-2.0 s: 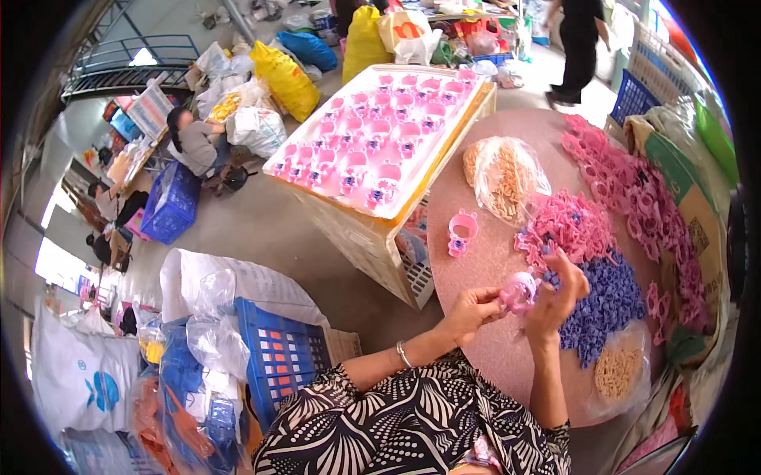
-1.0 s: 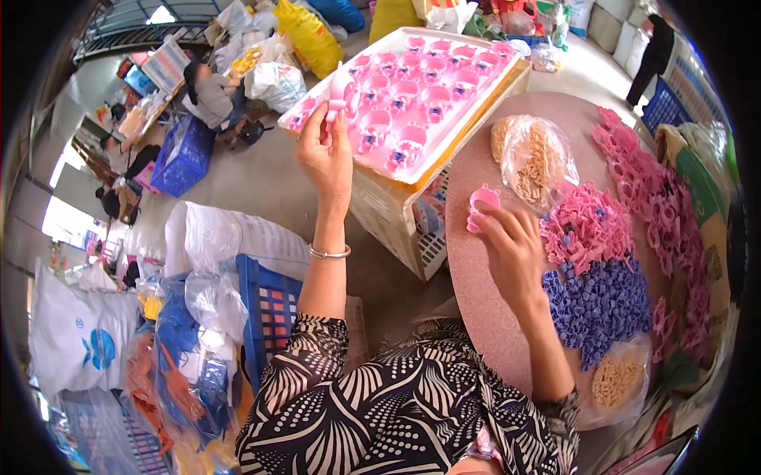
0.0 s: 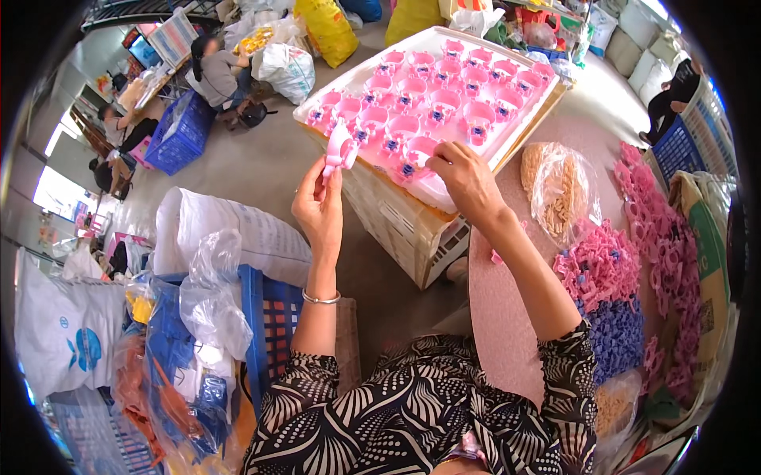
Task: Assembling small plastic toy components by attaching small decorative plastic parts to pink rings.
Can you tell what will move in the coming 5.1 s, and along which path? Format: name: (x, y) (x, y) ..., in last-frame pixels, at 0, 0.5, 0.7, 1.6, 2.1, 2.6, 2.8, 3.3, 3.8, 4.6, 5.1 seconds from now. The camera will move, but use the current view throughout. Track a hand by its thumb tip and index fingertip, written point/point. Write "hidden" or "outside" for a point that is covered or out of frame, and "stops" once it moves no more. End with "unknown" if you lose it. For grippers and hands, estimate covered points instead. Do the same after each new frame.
pink ring toy with blue button: (340, 148) (457, 166) (460, 165) (466, 177) stops
pink ring toy with blue button: (496, 255) (496, 255) (496, 255) (496, 255) (496, 255) (496, 255) (496, 255) (509, 235) (519, 289) (524, 311) (528, 313)
handful of small beige pegs: (611, 411) (611, 411) (611, 411) (611, 411) (611, 411) (611, 411) (611, 411) (611, 411) (611, 411) (587, 396) (578, 399)
left hand: (337, 169)/(327, 157) (437, 196)/(444, 174) (442, 192)/(449, 170) (397, 159)/(399, 147) (393, 155)/(393, 142) (489, 287)/(509, 283) (502, 301)/(518, 290) (504, 258)/(509, 224) (500, 304)/(515, 277) (504, 326)/(521, 304) (506, 329)/(522, 305)
right hand: (445, 172)/(433, 163) (533, 176)/(531, 155) (558, 215)/(554, 199) (564, 350)/(565, 341) (565, 369)/(566, 360) (548, 398)/(555, 390) (557, 407)/(563, 401) (560, 406)/(567, 399) (578, 410)/(589, 401) (575, 393)/(583, 386) (590, 412)/(589, 406)

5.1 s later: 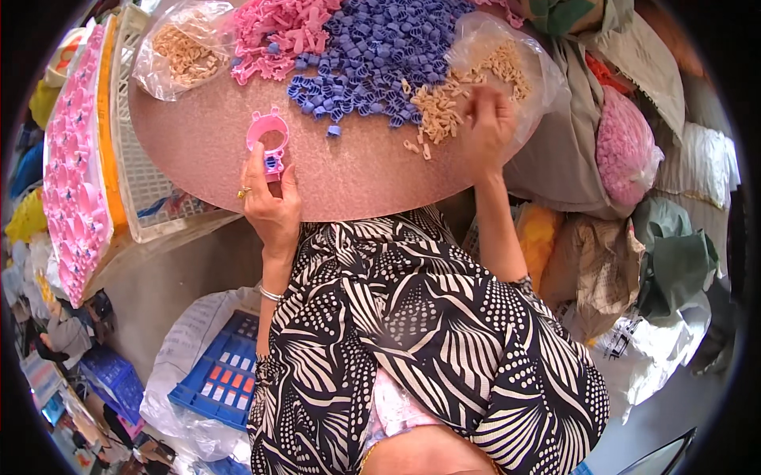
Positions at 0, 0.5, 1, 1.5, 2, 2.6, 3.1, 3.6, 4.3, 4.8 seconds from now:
pink ring toy with blue button: (269, 141) (267, 145) (265, 153) (264, 154) (275, 135) (267, 145) (269, 138) (241, 153) (224, 128) (228, 120)
small pink plastic part: hidden hidden hidden hidden hidden hidden hidden hidden (287, 61) (272, 120)
left hand: (287, 169)/(256, 146) (292, 171)/(258, 143) (299, 174)/(254, 143) (304, 180)/(251, 148) (294, 184)/(282, 153) (267, 168)/(260, 151) (258, 161)/(267, 152) (249, 180)/(237, 164) (223, 154)/(227, 147) (227, 145)/(231, 135)
right hand: (480, 97)/(470, 94) (425, 138)/(420, 133) (297, 154)/(286, 143) (309, 150)/(289, 119) (300, 131)/(297, 130) (365, 88)/(360, 76) (343, 133)/(342, 125) (328, 81)/(327, 75) (289, 73)/(289, 68) (273, 120)/(270, 108)

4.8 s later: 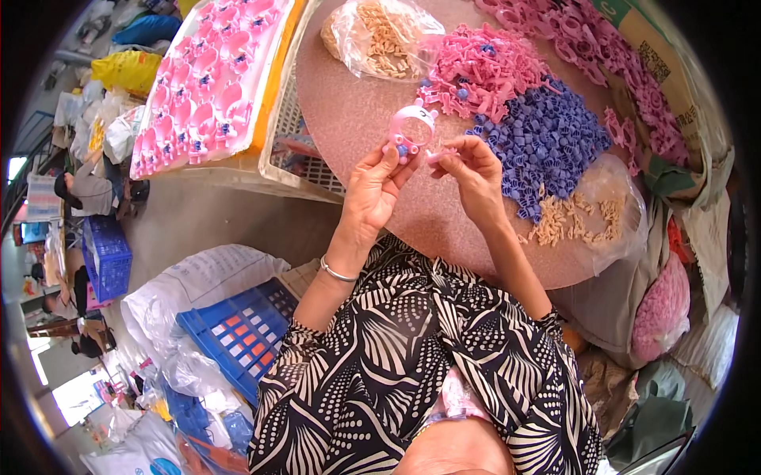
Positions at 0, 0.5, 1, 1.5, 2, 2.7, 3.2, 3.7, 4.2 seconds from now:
pink ring toy with blue button: (410, 131) (420, 138) (403, 140) (387, 127) (387, 120) (389, 117) (404, 123) (411, 131) (410, 131)
small pink plastic part: (441, 154) (435, 158) (413, 154) hidden hidden hidden hidden hidden hidden
small pink plastic part: hidden hidden hidden hidden (456, 94) (426, 148) hidden hidden hidden
left hand: (391, 147)/(397, 141) (397, 157)/(406, 144) (384, 157)/(391, 149) (370, 142)/(376, 136) (369, 134)/(377, 131) (373, 130)/(379, 125) (387, 135)/(395, 127) (400, 143)/(401, 130) (403, 140)/(413, 136)
right hand: (442, 155)/(445, 144) (438, 163)/(440, 152) (421, 151)/(426, 141) (447, 106)/(457, 103) (455, 97)/(460, 94) (431, 154)/(435, 138) (424, 140)/(419, 129) (429, 139)/(423, 135) (426, 114)/(427, 83)

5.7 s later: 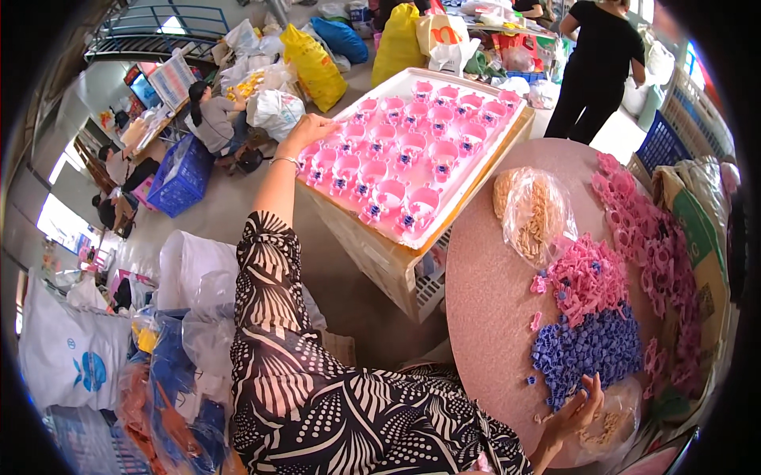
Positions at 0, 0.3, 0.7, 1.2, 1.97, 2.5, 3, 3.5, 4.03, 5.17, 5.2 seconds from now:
bunch of pink plastic rings: hidden hidden (631, 227) (631, 227) (631, 227) (636, 257) (628, 265) (631, 288) (628, 299) (526, 321) (526, 321)
left hand: (335, 134)/(333, 123) (334, 136)/(332, 124) (310, 97)/(304, 86) (502, 317)/(531, 312) (625, 182)/(610, 177) (628, 215)/(620, 203) (633, 231)/(630, 214) (658, 265)/(661, 253) (674, 264)/(659, 231) (510, 368)/(514, 330) (509, 371)/(516, 335)
right hand: (587, 391)/(598, 375) (586, 404)/(597, 390) (578, 406)/(588, 396) (574, 430)/(586, 425) (663, 284)/(666, 294) (669, 297)/(681, 292) (660, 292)/(660, 298) (645, 267)/(646, 265) (642, 286)/(641, 251) (519, 381)/(541, 368) (524, 379)/(543, 366)

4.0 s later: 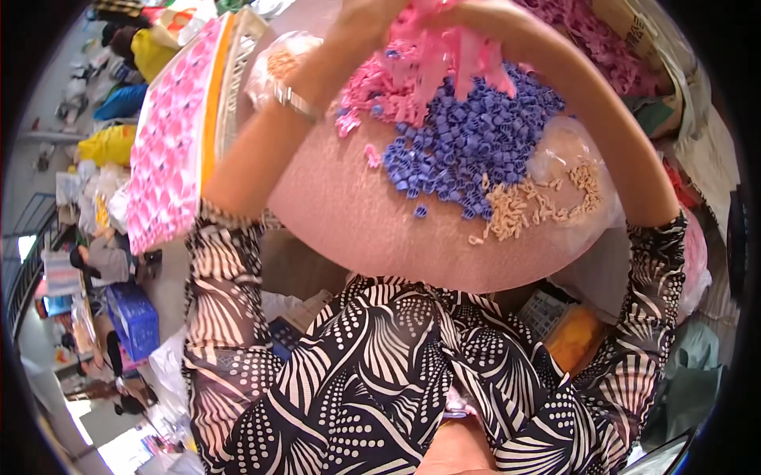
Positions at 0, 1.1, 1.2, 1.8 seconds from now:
bunch of pink plastic rings: (446, 50) (362, 170) (363, 170) (357, 155)
pink plastic ring frame: hidden (380, 224) (380, 224) (423, 229)
left hand: outside (382, 227)/(347, 192) (388, 229)/(355, 194) (401, 197)/(379, 171)
right hand: (426, 22)/outside (420, 225)/(422, 197) (423, 219)/(422, 195) (458, 243)/(451, 222)

